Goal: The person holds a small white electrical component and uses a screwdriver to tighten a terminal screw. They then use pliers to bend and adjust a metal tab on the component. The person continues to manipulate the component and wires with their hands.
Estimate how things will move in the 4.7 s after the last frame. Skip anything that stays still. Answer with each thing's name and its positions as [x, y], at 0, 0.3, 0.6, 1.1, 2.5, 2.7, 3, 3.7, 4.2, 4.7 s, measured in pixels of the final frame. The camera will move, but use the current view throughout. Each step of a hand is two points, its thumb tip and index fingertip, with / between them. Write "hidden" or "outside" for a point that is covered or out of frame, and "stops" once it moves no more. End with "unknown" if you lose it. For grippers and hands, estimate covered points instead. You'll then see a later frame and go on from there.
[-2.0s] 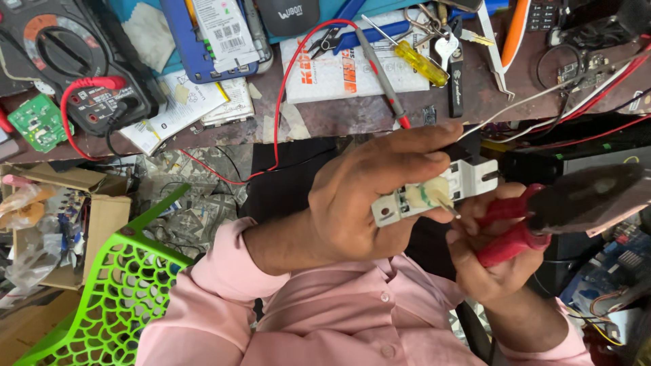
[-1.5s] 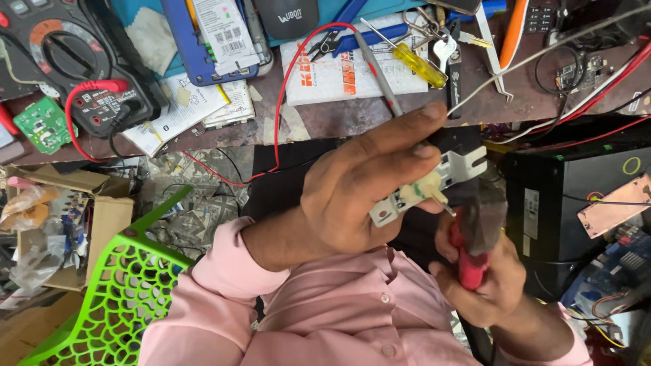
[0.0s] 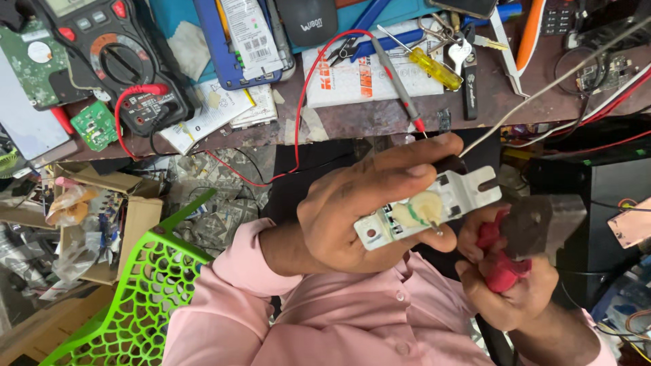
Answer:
white metal thermostat component with wire: [425, 208] [428, 219] [433, 218] [436, 200] [454, 181] [454, 178] [449, 191] [443, 168] [412, 143] [349, 175]
red-handled pliers: [519, 242] [512, 239] [501, 240] [503, 259] [507, 252] [557, 233] [558, 153] [555, 126] [564, 145] [539, 128]
left hand: [456, 237]/[428, 161] [457, 259]/[430, 174] [451, 241]/[426, 181] [453, 195]/[433, 163] [444, 190]/[444, 180] [450, 186]/[442, 174] [457, 190]/[445, 162] [466, 200]/[431, 137] [428, 192]/[402, 116] [356, 214]/[345, 155]
right hand: [466, 268]/[481, 257] [463, 267]/[483, 258] [465, 267]/[483, 238] [448, 254]/[472, 268] [467, 261]/[489, 250] [484, 258]/[508, 243] [499, 222]/[529, 170] [532, 205]/[536, 124] [536, 226]/[540, 130] [531, 201]/[524, 126]

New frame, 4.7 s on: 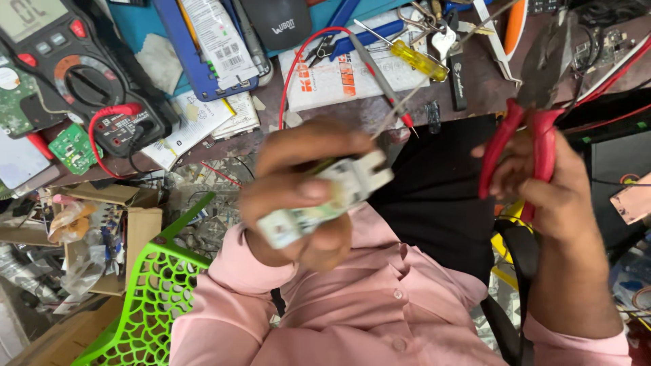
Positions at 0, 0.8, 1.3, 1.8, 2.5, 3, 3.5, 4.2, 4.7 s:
white metal thermostat component with wire: [328, 197] [320, 214] [294, 195] [299, 191] [308, 207] [319, 212] [318, 207] [314, 211] [325, 215]
red-handled pliers: [531, 114] [536, 111] [530, 113] [393, 229] [408, 249] [418, 246] [428, 278] [387, 251] [445, 238]
left hand: [338, 237]/[322, 177] [354, 218]/[305, 196] [261, 247]/[287, 171] [297, 227]/[288, 168] [314, 223]/[303, 183] [330, 238]/[317, 182] [327, 210]/[310, 173] [324, 237]/[308, 182] [343, 292]/[325, 192]
right hand: [527, 189]/[516, 112] [518, 160]/[499, 127] [507, 186]/[502, 135] [402, 279]/[378, 220] [421, 299]/[411, 234] [433, 285]/[453, 232] [431, 320]/[412, 277] [419, 301]/[418, 231] [467, 315]/[439, 230]

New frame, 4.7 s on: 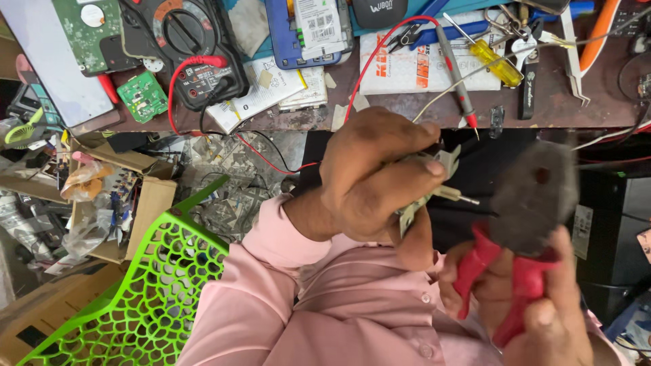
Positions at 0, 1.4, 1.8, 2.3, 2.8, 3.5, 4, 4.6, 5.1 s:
white metal thermostat component with wire: [427, 185] [356, 184] [344, 224] [364, 234] [360, 220] [373, 222] [359, 214] [357, 217] [336, 181]
red-handled pliers: [519, 236] [588, 266] [458, 251] [475, 253] [432, 248] [501, 244] [423, 229] [459, 248] [445, 230]
left hand: [433, 265]/[434, 160] [324, 249]/[349, 146] [201, 276]/[343, 211] [294, 290]/[370, 206] [328, 269]/[371, 206] [308, 279]/[372, 198] [285, 260]/[359, 190] [330, 253]/[363, 194] [239, 219]/[332, 156]
right hand: [543, 312]/[507, 229] [598, 318]/[521, 247] [492, 308]/[443, 236] [505, 306]/[517, 226] [465, 312]/[463, 246] [522, 308]/[507, 241] [448, 298]/[458, 242] [465, 297]/[461, 228] [475, 286]/[489, 226]

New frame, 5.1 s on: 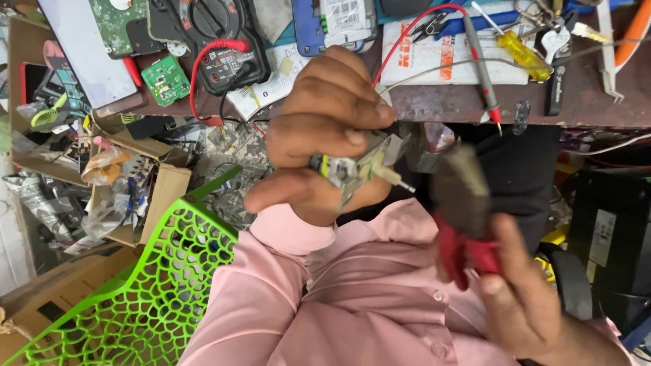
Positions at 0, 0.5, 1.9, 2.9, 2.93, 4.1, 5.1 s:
white metal thermostat component with wire: [360, 165] [349, 136] [485, 120] [487, 119] [491, 116] [522, 126] [545, 175]
red-handled pliers: [464, 224] [452, 230] hidden [411, 94] stops
left hand: [262, 199]/[357, 138] [230, 123]/[344, 110] [459, 81]/[529, 74] [471, 82]/[502, 100] [473, 82]/[504, 101] [519, 94]/[545, 73] [541, 133]/[545, 142]
right hand: [492, 281]/[511, 221] [469, 264]/[464, 227] [417, 157]/[447, 108] [507, 130]/[531, 104] [511, 137]/[538, 109] [499, 172]/[507, 163] [611, 229]/[611, 228]

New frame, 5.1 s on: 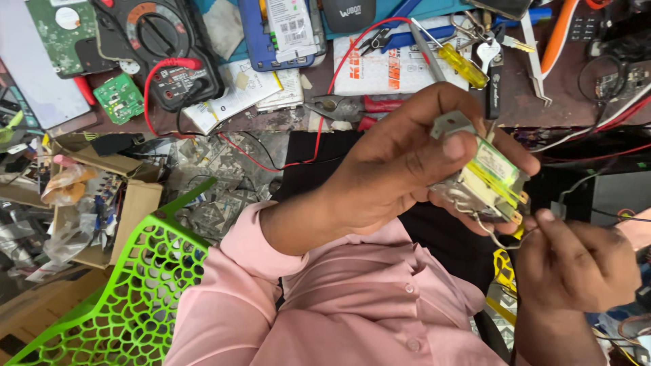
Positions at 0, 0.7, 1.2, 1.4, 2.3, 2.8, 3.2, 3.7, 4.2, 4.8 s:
white metal thermostat component with wire: [480, 175] [440, 184] [424, 172] [421, 155] [364, 98] [402, 109] [399, 116] [388, 94] [411, 99] [449, 116]
left hand: [455, 140]/[466, 147] [357, 250]/[456, 160] [411, 228]/[429, 148] [424, 188]/[456, 108] [396, 93]/[378, 36] [374, 82]/[417, 80] [371, 85]/[418, 84] [374, 86]/[397, 62] [378, 91]/[425, 65] [414, 152]/[457, 82]
right hand: [547, 220]/[545, 219] [476, 218]/[496, 222] [422, 212]/[440, 214] [419, 222]/[433, 215] [509, 102]/[518, 88] [438, 162]/[448, 146] [398, 174]/[416, 159] [397, 157]/[421, 131] [419, 140]/[437, 129] [453, 141]/[467, 138]

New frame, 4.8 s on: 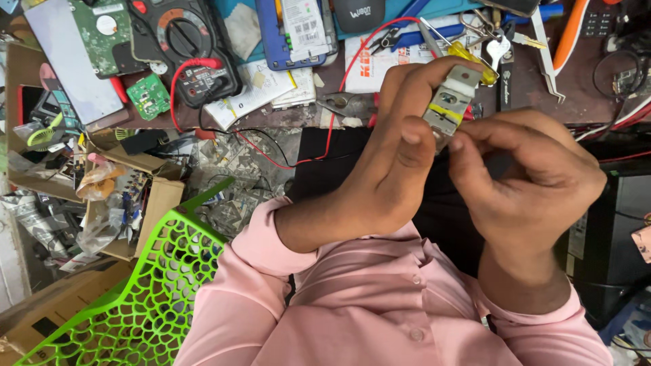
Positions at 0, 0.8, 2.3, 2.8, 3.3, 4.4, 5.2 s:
white metal thermostat component with wire: [450, 107] [446, 77] [392, 97] [396, 100] [414, 120] [466, 130] [478, 164]
yellow-handled screwdriver: [466, 58] [466, 58] [470, 58] [468, 142] [467, 148] [481, 175] [506, 190]
left hand: [409, 135]/[458, 74] [455, 62]/[463, 63] [379, 55]/[410, 85] [379, 54]/[426, 84] [407, 76]/[448, 110] [435, 142]/[470, 113] [472, 141]/[476, 143]
right hand: [457, 132]/[470, 130] [613, 185]/[577, 175] [469, 77]/[488, 54] [472, 149]/[481, 123] [452, 154]/[473, 129] [444, 175]/[471, 169] [479, 199]/[487, 193]

